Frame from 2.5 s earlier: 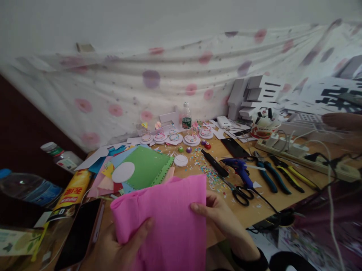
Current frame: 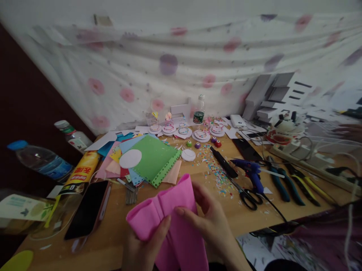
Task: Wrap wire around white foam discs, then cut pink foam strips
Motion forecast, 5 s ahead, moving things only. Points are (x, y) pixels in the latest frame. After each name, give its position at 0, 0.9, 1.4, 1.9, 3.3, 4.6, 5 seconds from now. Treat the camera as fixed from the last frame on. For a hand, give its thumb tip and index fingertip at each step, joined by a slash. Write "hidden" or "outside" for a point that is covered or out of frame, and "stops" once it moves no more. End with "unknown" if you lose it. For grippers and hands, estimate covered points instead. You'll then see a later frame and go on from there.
folded pink crepe sheet: (171, 226) (157, 213) (173, 226) (176, 228) (161, 220) (172, 236) (174, 235)
black-handled scissors: (245, 194) (245, 194) (245, 194) (245, 194) (257, 199) (234, 232) (234, 231)
right hand: (177, 205)/(182, 183) (169, 226)/(161, 200) (176, 212)/(175, 212) (182, 204)/(184, 210) (262, 205)/(263, 203) (232, 264)/(225, 226) (230, 258)/(227, 227)

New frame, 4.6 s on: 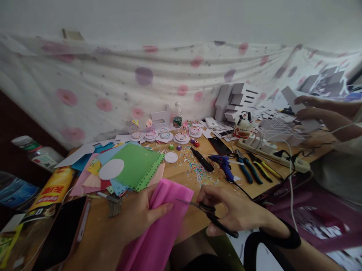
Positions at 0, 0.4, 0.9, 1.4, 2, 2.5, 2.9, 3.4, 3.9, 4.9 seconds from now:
folded pink crepe sheet: (156, 230) (158, 227) (156, 225) (159, 226) (165, 231) (170, 231) (164, 229) (141, 231) (117, 269) outside
narrow pink crepe strip: hidden hidden hidden hidden hidden hidden (184, 189) (184, 195) (187, 229) (189, 258)
black-handled scissors: (208, 212) (209, 211) (208, 210) (209, 210) (213, 214) (216, 214) (215, 210) (217, 185) (223, 183) (219, 196)
left hand: (175, 202)/(173, 194) (176, 200)/(173, 191) (177, 197)/(172, 192) (182, 202)/(177, 197) (189, 207)/(182, 205) (190, 205)/(185, 207) (183, 204)/(175, 209) (173, 211)/(164, 208) (170, 236)/(169, 211) (166, 249)/(170, 232)
right hand: (207, 236)/(202, 210) (206, 233)/(204, 210) (204, 233)/(206, 212) (203, 233)/(205, 211) (204, 236)/(209, 215) (205, 236)/(210, 217) (206, 234)/(209, 214) (214, 199)/(203, 181) (218, 188)/(206, 169) (214, 196)/(213, 175)

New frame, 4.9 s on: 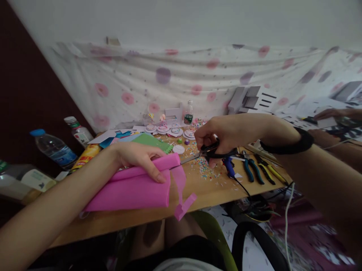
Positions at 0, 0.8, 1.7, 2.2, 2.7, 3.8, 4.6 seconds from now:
folded pink crepe sheet: (134, 189) (131, 164) (128, 168) (113, 146) (122, 131) (127, 135) (127, 135)
narrow pink crepe strip: (181, 196) (168, 187) (164, 182) (186, 173) (179, 165) hidden (160, 142)
black-handled scissors: (205, 153) (193, 141) (180, 148) (215, 138) (209, 142) (255, 174) (180, 172)
left hand: (167, 186)/(170, 182) (159, 156)/(165, 154) (156, 153)/(162, 147) (148, 132)/(141, 128) (145, 132)/(144, 128) unknown
right hand: (206, 166)/(209, 153) (193, 152)/(197, 143) (170, 157)/(179, 145) (201, 148)/(210, 138) (193, 148)/(202, 141) (258, 179)/(256, 178) (186, 179)/(182, 176)

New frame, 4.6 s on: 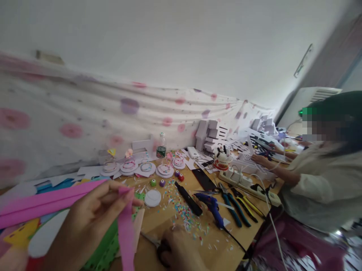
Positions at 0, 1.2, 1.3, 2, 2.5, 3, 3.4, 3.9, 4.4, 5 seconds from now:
narrow pink crepe strip: (126, 230) (129, 199) (121, 208) (103, 221) (106, 220) (108, 223) (114, 225) (124, 207) (138, 197) (142, 196)
black-handled scissors: (159, 245) hidden hidden (136, 224) stops
left hand: (134, 192)/(130, 195) (114, 180)/(115, 187) (112, 180)/(116, 185) (114, 180)/(118, 198) (114, 179)/(118, 194) (113, 180)/(119, 189) (119, 178)/(120, 185) (91, 184)/(100, 190) (110, 176)/(110, 184) (117, 175)/(118, 183)
right hand: (169, 258)/(163, 252) (127, 167)/(122, 173) (129, 165)/(122, 175) (125, 174)/(121, 190) (122, 177)/(118, 185) (116, 176)/(116, 178) (122, 168)/(123, 181) (131, 163)/(132, 177) (130, 171)/(126, 173) (139, 159)/(144, 174)

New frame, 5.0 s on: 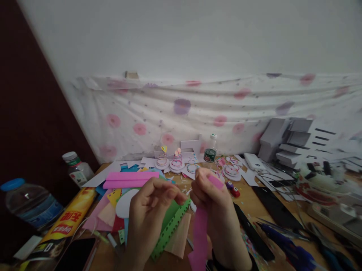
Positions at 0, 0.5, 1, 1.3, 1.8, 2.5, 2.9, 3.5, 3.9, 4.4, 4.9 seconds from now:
narrow pink crepe strip: (200, 222) (189, 189) (183, 192) (183, 190) (186, 197) (195, 181) (205, 178) stops
left hand: (173, 184)/(173, 191) (188, 193)/(185, 183) (178, 189)/(186, 185) (178, 194)/(183, 183) (165, 181)/(162, 172) (174, 192)/(170, 188) (176, 191)/(174, 188) (184, 190)/(186, 194) (179, 185)/(183, 189) (182, 191)/(184, 191) (189, 200)/(186, 200)
right hand: (197, 171)/(200, 189) (175, 188)/(179, 176) (176, 197)/(180, 166) (177, 206)/(186, 161) (177, 201)/(180, 183) (180, 183)/(181, 193) (186, 180)/(190, 182) (185, 178)/(189, 188) (184, 182)/(187, 186) (184, 186)/(186, 178) (186, 190)/(190, 189)

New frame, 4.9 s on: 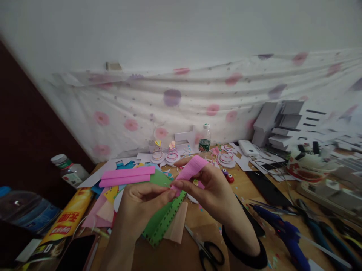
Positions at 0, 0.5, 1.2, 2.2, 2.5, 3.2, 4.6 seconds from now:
left hand: (177, 191)/(175, 191) (181, 196)/(175, 198) (176, 186)/(178, 192) (181, 192)/(181, 193) (180, 196)/(174, 199) (175, 184)/(178, 185) (179, 196)/(162, 202)
right hand: (173, 182)/(177, 181) (173, 187)/(174, 169) (175, 182)/(179, 161) (173, 185)/(176, 162) (170, 189)/(172, 165) (175, 178)/(177, 166) (170, 189)/(172, 169)

